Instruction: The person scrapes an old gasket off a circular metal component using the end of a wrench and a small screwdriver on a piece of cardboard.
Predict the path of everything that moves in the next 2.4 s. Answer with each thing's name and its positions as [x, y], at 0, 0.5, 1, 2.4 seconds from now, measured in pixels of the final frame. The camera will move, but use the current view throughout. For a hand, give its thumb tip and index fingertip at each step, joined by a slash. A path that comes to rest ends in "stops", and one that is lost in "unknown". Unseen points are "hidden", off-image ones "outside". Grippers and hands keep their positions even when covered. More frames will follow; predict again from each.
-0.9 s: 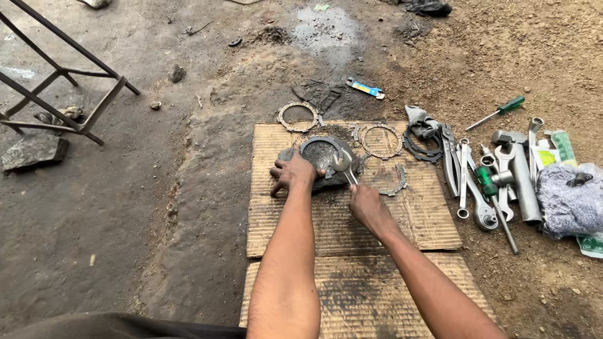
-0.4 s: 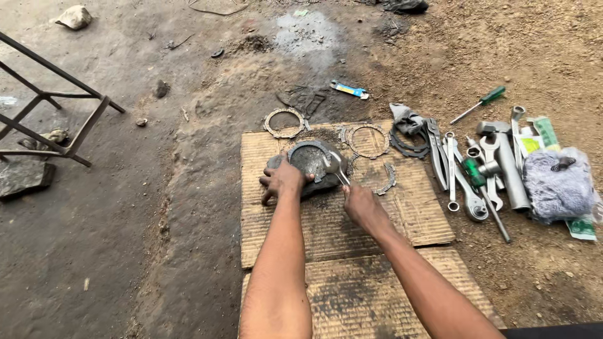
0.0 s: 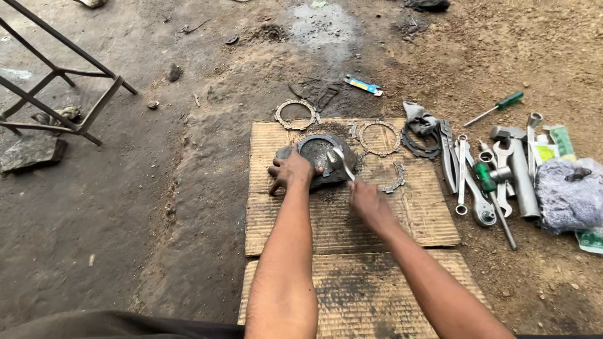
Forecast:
left hand: [324, 172]/[294, 143] [321, 168]/[293, 141] [314, 160]/[294, 140] [310, 157]/[294, 145]
right hand: [359, 177]/[363, 163] [353, 182]/[355, 195] [353, 188]/[358, 187] [357, 177]/[358, 187]

